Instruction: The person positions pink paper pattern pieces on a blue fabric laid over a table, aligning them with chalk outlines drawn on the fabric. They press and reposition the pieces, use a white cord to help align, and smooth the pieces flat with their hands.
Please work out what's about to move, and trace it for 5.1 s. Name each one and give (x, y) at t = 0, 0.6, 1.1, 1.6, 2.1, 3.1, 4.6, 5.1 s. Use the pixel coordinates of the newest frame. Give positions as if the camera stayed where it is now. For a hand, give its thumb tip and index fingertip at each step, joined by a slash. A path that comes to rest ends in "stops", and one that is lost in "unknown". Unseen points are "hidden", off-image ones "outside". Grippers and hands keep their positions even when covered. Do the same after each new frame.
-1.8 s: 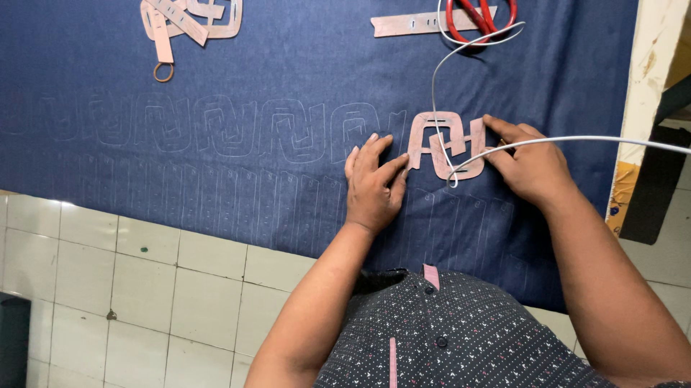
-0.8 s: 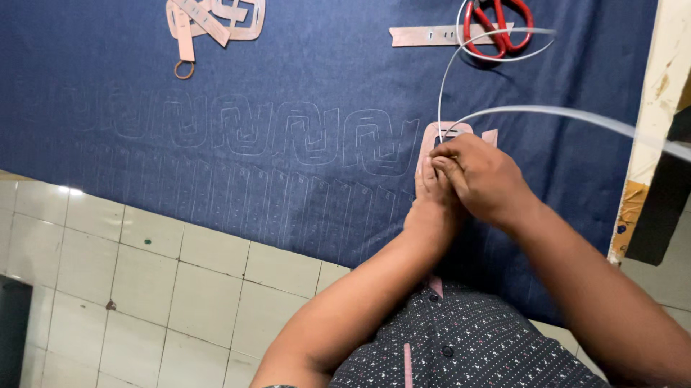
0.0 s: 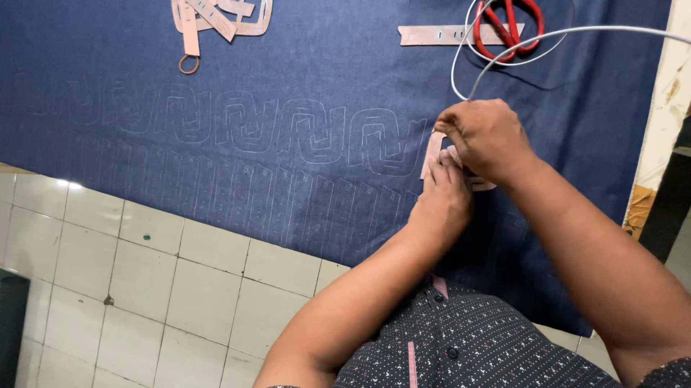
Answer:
thin gold marking pen: hidden (500, 137) (514, 160) (500, 171) (480, 160) (463, 162) (464, 156) (474, 145)
left hand: (458, 185)/(450, 153) (462, 185)/(460, 161) (448, 180)/(453, 155) (441, 177)/(455, 160) (435, 158)/(442, 150) (431, 161)/(434, 150) (435, 170)/(433, 156) (434, 172)/(443, 150)
right hand: (435, 126)/(440, 126) (489, 140)/(488, 139) (500, 158)/(499, 154) (486, 173)/(489, 167) (477, 164)/(480, 158) (458, 164)/(454, 159) (456, 156)/(457, 151) (464, 149)/(463, 143)

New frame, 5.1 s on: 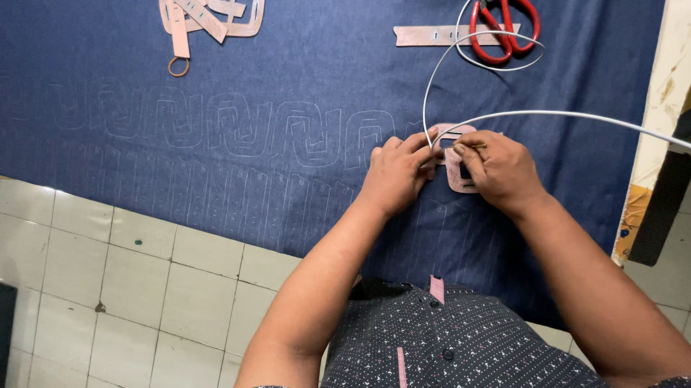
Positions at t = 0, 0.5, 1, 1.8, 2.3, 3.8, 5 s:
thin gold marking pen: (471, 145) (479, 155) (485, 181) (508, 131) (520, 136) (468, 197) (470, 138)
left hand: (431, 172)/(439, 151) (428, 169)/(444, 159) (454, 186)/(445, 164) (452, 180)/(459, 156) (452, 181)/(459, 154) (433, 167)/(441, 158) (450, 184)/(442, 155)
right hand: (461, 149)/(460, 144) (471, 154)/(471, 149) (476, 184)/(476, 178) (495, 132)/(497, 130) (510, 136)/(514, 130) (459, 198)/(459, 190) (464, 140)/(459, 133)

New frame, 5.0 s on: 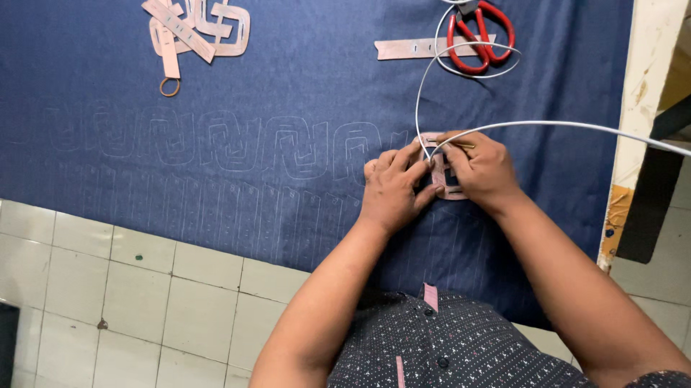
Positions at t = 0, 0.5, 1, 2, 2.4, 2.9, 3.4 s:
pink interlocking-loop paper template: (446, 166) (450, 169) (449, 172) (433, 161) (474, 160) (502, 173) (517, 167)
thin gold marking pen: (456, 144) (469, 143) (588, 157) hidden hidden hidden hidden
left hand: (439, 191)/(430, 163) (438, 194)/(435, 162) (433, 183)/(416, 143) (422, 179)/(420, 149) (473, 202)/(464, 178) (477, 223)/(474, 186) (466, 200)/(482, 169)
right hand: (450, 147)/(446, 140) (464, 143)/(462, 142) (573, 154)/(589, 136) (535, 232)/(546, 208) (529, 237)/(534, 215) (500, 215)/(514, 192) (506, 209)/(558, 178)

